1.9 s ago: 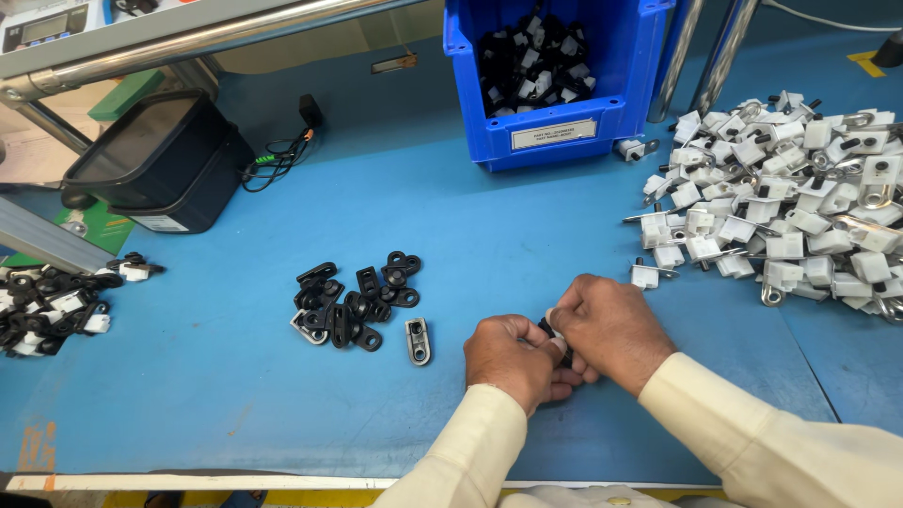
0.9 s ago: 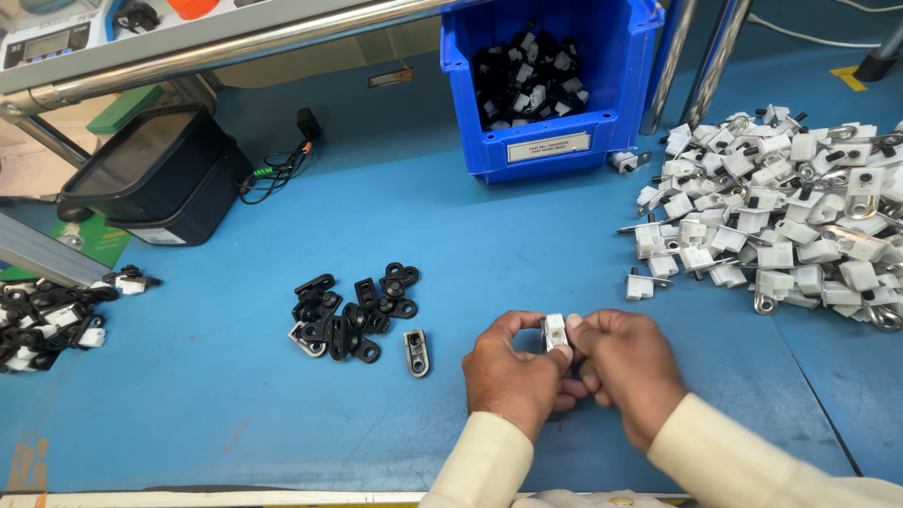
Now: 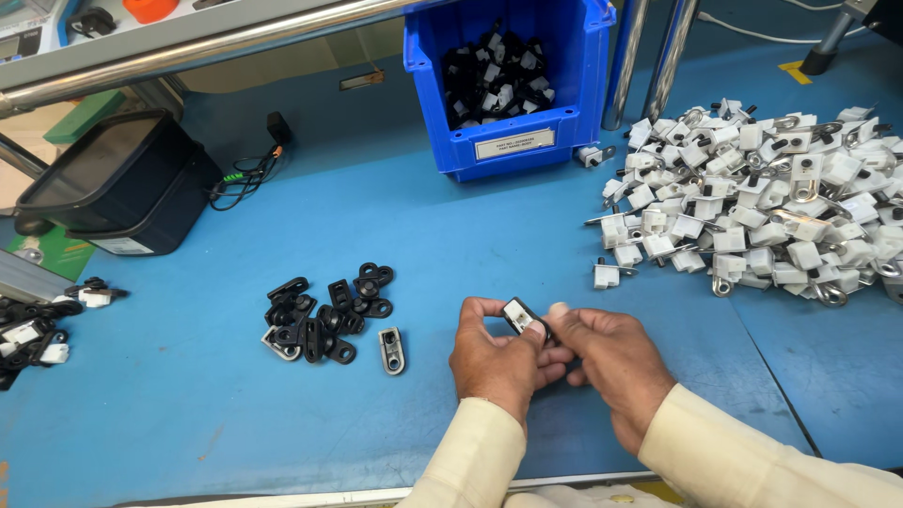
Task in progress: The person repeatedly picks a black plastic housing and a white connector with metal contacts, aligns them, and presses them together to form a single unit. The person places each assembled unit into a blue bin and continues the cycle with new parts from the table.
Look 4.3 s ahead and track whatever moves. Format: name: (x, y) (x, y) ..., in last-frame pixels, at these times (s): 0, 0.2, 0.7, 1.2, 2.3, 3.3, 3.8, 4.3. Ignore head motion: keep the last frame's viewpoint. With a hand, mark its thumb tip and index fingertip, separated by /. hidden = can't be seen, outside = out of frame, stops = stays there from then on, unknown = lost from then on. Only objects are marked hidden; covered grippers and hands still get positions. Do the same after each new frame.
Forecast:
black plastic housing: (525, 320) (532, 319) (554, 308) (558, 306) (550, 323) (561, 324) (562, 325) (559, 351)
white connector with metal contact: (521, 317) (528, 319) (552, 306) (561, 306) (555, 325) (561, 326) (563, 325) (565, 355)
left hand: (536, 324)/(515, 311) (547, 323)/(521, 313) (535, 305)/(546, 315) (562, 310)/(563, 327) (562, 326)/(553, 336) (560, 330)/(551, 341) (566, 329)/(551, 340) (581, 362)/(563, 353)
right hand: (556, 316)/(541, 339) (552, 316)/(547, 334) (583, 284)/(574, 314) (574, 300)/(571, 320) (571, 304)/(568, 326) (581, 296)/(571, 332) (588, 298)/(577, 329) (575, 337)/(574, 336)

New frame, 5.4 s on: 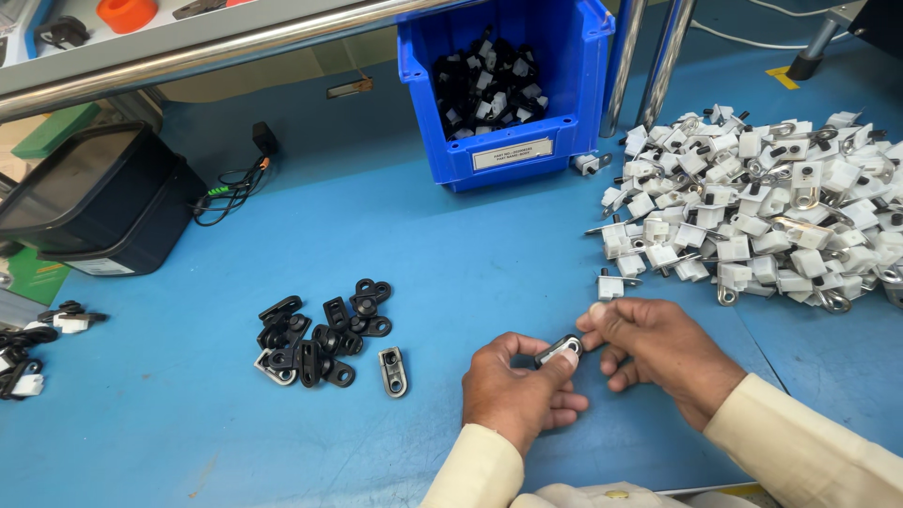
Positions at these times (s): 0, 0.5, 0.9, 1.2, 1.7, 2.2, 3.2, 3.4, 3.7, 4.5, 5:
black plastic housing: (559, 351) (568, 354) (571, 339) (572, 344) (565, 336) (566, 329) (573, 334) (545, 299) hidden hidden hidden
white connector with metal contact: (562, 351) (572, 354) (572, 341) (575, 344) (569, 339) (566, 329) (568, 330) (553, 294) hidden hidden hidden
black plastic housing: (394, 371) (394, 371) (394, 371) (394, 371) (394, 371) (394, 371) (394, 371) (394, 371) (394, 371) (408, 373) (517, 366)
white connector with metal contact: (611, 286) (611, 286) (611, 286) (611, 286) (611, 286) (611, 286) (611, 286) (611, 286) (611, 286) (597, 301) (589, 305)
left hand: (570, 355)/(553, 357) (575, 359)/(563, 362) (570, 345)/(565, 355) (577, 348)/(575, 353) (580, 339)/(573, 349) (566, 327)/(566, 347) (567, 345)/(563, 335) (535, 357)/(523, 332) (408, 334)/(410, 324) (421, 365)/(399, 361) (509, 351)/(498, 354)
right hand: (595, 312)/(586, 335) (592, 311)/(586, 335) (587, 315)/(586, 346) (590, 316)/(589, 342) (581, 321)/(579, 338) (586, 326)/(574, 326) (597, 339)/(586, 326) (579, 291)/(557, 265) (599, 214)/(594, 196) (593, 319)/(597, 293) (585, 326)/(584, 291)

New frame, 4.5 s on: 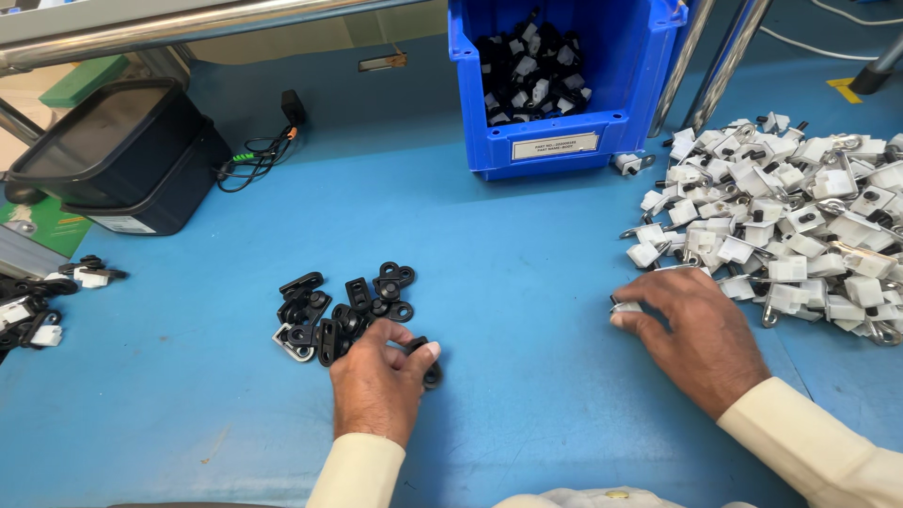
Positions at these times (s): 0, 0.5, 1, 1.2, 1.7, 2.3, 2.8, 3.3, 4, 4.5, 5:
black plastic housing: (425, 361) (538, 366) (550, 375) (554, 378) (575, 364) (601, 361) (609, 368) (602, 362) stops
white connector with metal contact: (626, 308) (619, 311) (629, 304) (631, 298) (623, 301) (610, 343) (615, 343) (607, 347) (602, 346) (599, 340) (596, 335)
left hand: (435, 353)/(412, 347) (526, 347)/(513, 349) (538, 358)/(525, 363) (539, 362)/(528, 365) (557, 348)/(544, 357) (583, 349)/(572, 350) (578, 362)/(568, 361) (569, 351)/(576, 362) (567, 346)/(560, 348) (594, 371)/(573, 370) (578, 349)/(576, 367)
right hand: (614, 324)/(620, 298) (606, 331)/(608, 294) (622, 318)/(621, 286) (624, 314)/(627, 282) (615, 312)/(620, 289) (601, 360)/(607, 326) (605, 359)/(609, 326) (598, 362)/(602, 332) (594, 367)/(586, 334) (586, 349)/(578, 318) (579, 335)/(573, 314)

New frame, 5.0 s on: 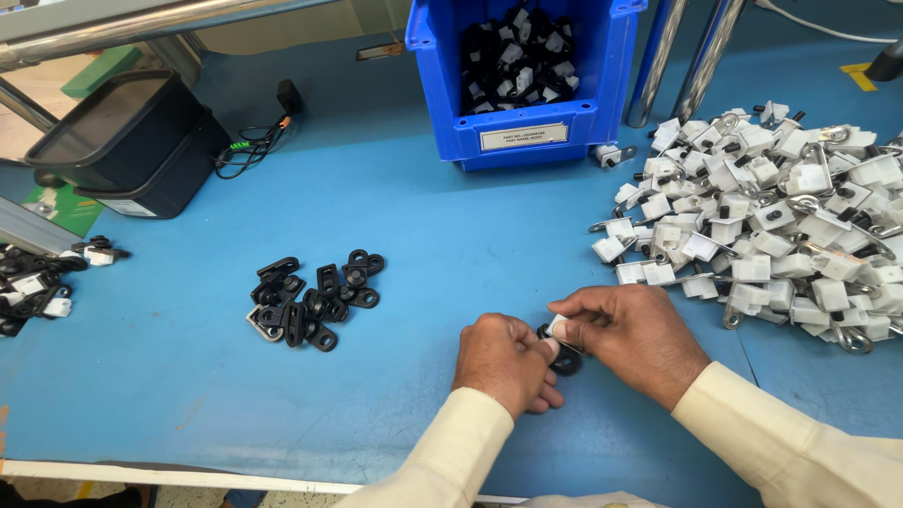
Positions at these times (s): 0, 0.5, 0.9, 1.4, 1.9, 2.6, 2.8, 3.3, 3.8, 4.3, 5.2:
black plastic housing: (560, 354) (560, 353) (561, 351) (557, 346) (543, 341) (533, 347) (532, 344) (547, 340) (547, 344) (542, 345) (539, 351)
white connector with metal contact: (559, 329) (554, 331) (556, 332) (560, 339) (545, 338) (534, 347) (528, 342) (546, 339) (558, 345) (552, 345) (547, 349)
left hand: (553, 342)/(549, 361) (555, 348)/(550, 365) (564, 352)/(554, 365) (574, 354)/(551, 361) (560, 356)/(538, 330) (546, 363)/(533, 338) (540, 354)/(530, 331) (552, 353)/(544, 326) (554, 359)/(536, 349) (558, 364)/(550, 328) (554, 360)/(551, 384)
right hand: (555, 329)/(553, 307) (550, 329)/(550, 307) (553, 328)/(564, 324) (552, 319)/(570, 342) (558, 322)/(570, 362) (564, 367)/(557, 353) (567, 340)/(558, 351) (572, 332)/(565, 361) (560, 337)/(566, 327) (559, 334)/(563, 338) (539, 334)/(554, 351)

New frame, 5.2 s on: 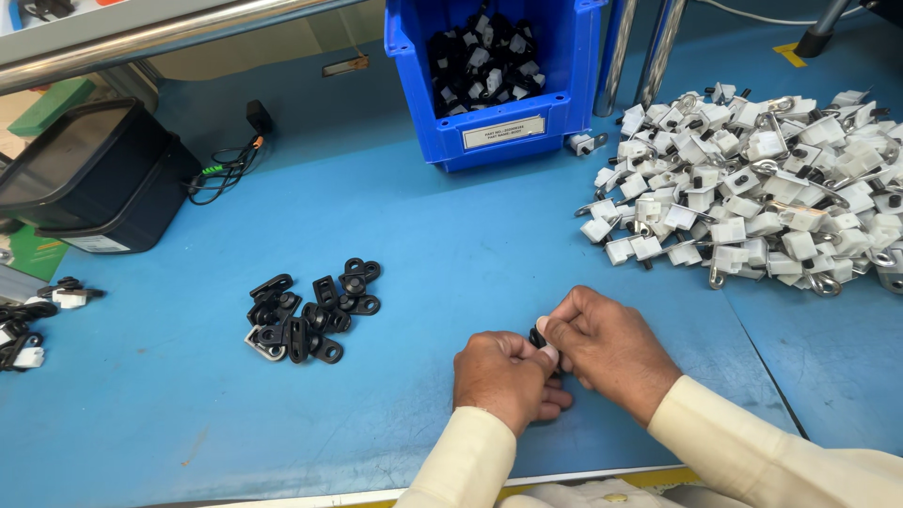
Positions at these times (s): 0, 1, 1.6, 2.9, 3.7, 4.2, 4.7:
black plastic housing: (539, 339) (539, 346) (537, 339) (537, 323) (550, 337) (560, 331) (555, 323)
white connector with metal contact: (546, 336) (544, 345) (533, 329) (528, 322) (548, 338) (561, 335) (558, 325)
left hand: (554, 346)/(555, 369) (552, 354)/(558, 376) (548, 345)/(539, 352) (542, 329)/(521, 315) (565, 340)/(549, 331) (570, 338)/(558, 328) (559, 321)/(553, 326)
right hand: (537, 322)/(553, 338) (533, 325)/(552, 342) (543, 318)/(558, 349) (559, 312)/(559, 344) (561, 324)/(575, 337) (579, 306)/(581, 329) (580, 306)/(578, 329)

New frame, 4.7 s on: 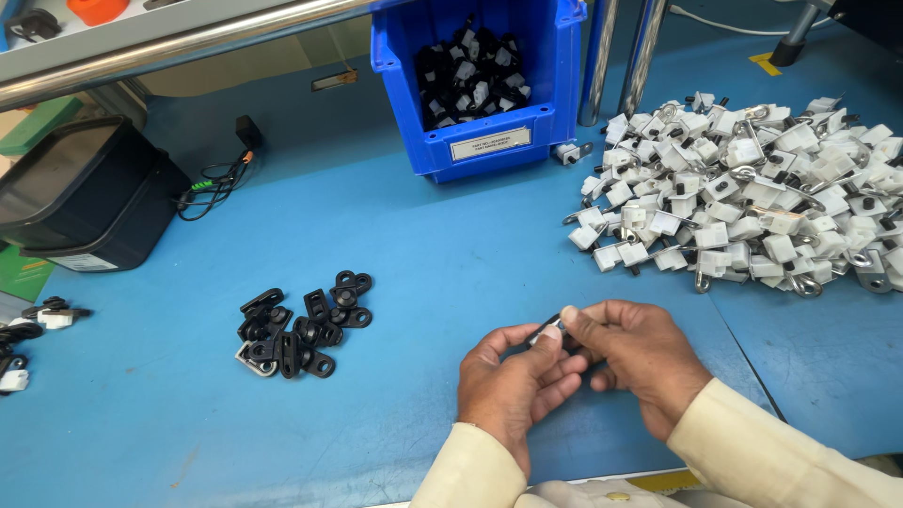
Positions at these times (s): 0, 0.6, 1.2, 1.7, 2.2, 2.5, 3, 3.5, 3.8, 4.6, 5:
black plastic housing: (547, 330) (542, 310) (538, 322) (472, 62) hidden hidden hidden hidden hidden hidden hidden
white connector with metal contact: (550, 332) (542, 310) (538, 320) (473, 55) hidden hidden hidden hidden hidden hidden hidden
black plastic housing: (346, 282) (346, 282) (346, 282) (346, 282) (346, 282) (353, 275) (462, 338) (476, 346) (470, 349) (484, 358) (535, 349)
white connector with metal contact: (583, 237) (583, 237) (583, 237) (583, 237) (583, 237) (583, 239) (595, 305) (623, 331) (593, 316) (551, 320) (553, 312)
left hand: (551, 328)/(546, 333) (543, 316)/(543, 328) (545, 339)/(532, 321) (450, 357)/(444, 339) (334, 280)/(322, 267) (372, 280)/(355, 277) (477, 364)/(461, 345) (457, 342)/(449, 313) (470, 341)/(458, 327) (474, 346)/(464, 349) (522, 336)/(508, 344)
right hand: (572, 312)/(570, 335) (567, 316)/(556, 300) (567, 325)/(554, 305) (539, 120)/(545, 93) (593, 294)/(584, 272) (595, 251)/(584, 227) (591, 321)/(596, 306) (613, 320)/(630, 290) (610, 331)/(579, 289) (542, 333)/(548, 302) (553, 327)/(556, 305)

